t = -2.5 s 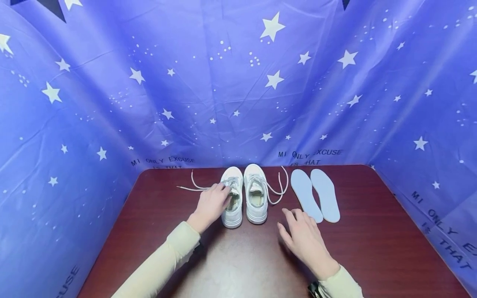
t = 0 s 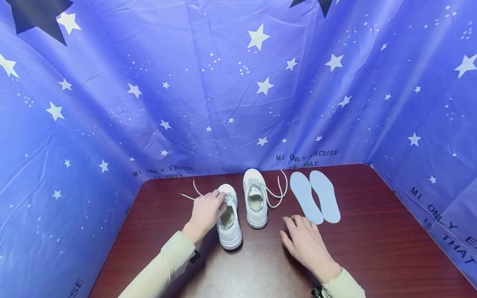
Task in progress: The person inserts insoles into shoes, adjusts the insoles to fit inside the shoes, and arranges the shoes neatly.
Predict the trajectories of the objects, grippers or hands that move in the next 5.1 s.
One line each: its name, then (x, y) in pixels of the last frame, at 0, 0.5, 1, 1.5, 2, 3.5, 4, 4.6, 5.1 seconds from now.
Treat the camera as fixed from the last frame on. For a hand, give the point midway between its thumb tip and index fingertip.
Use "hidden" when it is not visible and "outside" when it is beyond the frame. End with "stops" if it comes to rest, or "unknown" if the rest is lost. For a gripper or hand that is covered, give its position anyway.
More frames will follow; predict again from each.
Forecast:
white lace-up sneaker: (229, 217) (228, 228) (230, 240) (231, 252) (236, 260) (240, 256) stops
left hand: (226, 204) (224, 213) (220, 228) (223, 242) (227, 250) (244, 244) (246, 239) (257, 248) (255, 248)
right hand: (290, 226) (290, 226) (291, 228) (291, 229) (292, 232) (296, 235) (295, 234) stops

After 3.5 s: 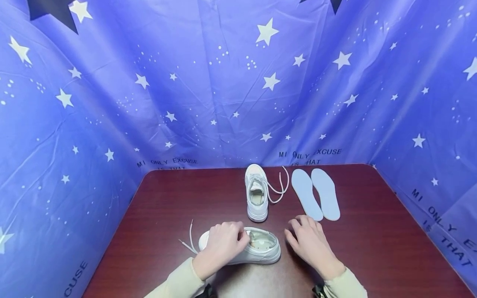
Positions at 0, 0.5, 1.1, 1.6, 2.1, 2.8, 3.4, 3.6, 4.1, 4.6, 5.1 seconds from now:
left hand: (245, 237) (247, 232) (257, 242) (255, 241) (254, 248) (252, 244) stops
right hand: (295, 230) (295, 229) (295, 227) (292, 228) (292, 228) (293, 228) (300, 217) (304, 213) (311, 192) (309, 186) (307, 184)

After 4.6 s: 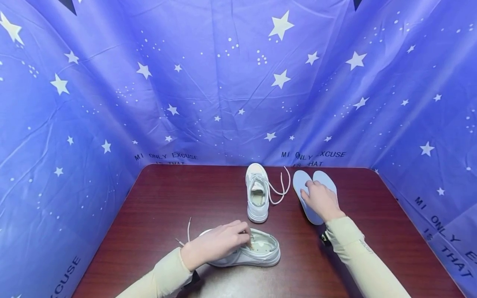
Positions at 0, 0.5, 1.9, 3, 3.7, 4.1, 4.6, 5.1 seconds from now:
right hand: (312, 189) (310, 186) (310, 189) (311, 197) stops

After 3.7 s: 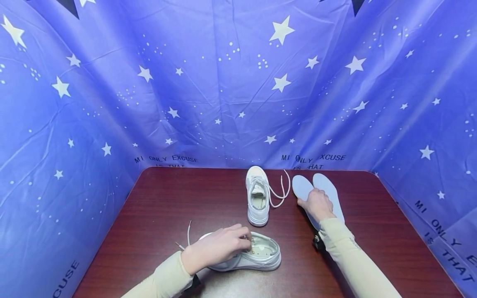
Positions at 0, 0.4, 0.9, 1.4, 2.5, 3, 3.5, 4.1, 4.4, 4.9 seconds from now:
light blue insole: (310, 203) (311, 202) (310, 201) (309, 204) (304, 212) (304, 216) (301, 220) (300, 227) (299, 231) (298, 236)
right hand: (314, 200) (316, 201) (316, 201) (315, 202) (309, 207) (307, 212) (303, 216) (300, 225) (301, 230) (298, 236)

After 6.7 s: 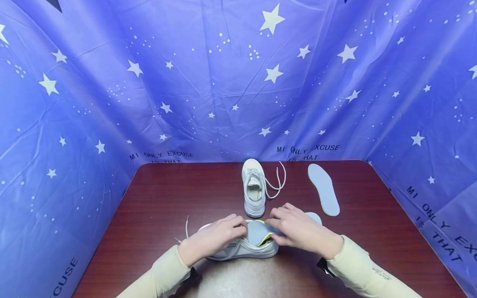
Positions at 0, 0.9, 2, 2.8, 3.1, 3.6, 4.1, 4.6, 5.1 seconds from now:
light blue insole: (275, 232) (269, 234) (270, 233) (262, 235) (260, 236) (259, 236) (258, 234) (255, 234) (253, 236)
right hand: (276, 231) (270, 234) (281, 233) (272, 236) (269, 237) (269, 237) (280, 236) (273, 235) (264, 237)

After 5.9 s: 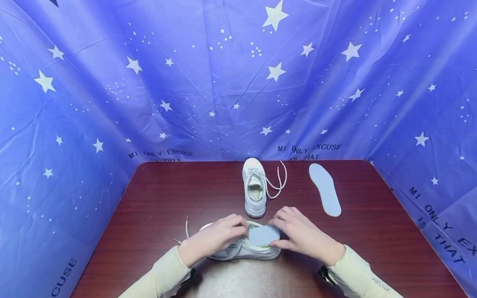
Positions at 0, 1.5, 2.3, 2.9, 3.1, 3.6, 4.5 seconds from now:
right hand: (276, 236) (274, 248) (275, 255) (269, 255) (269, 256) (271, 256) (276, 228)

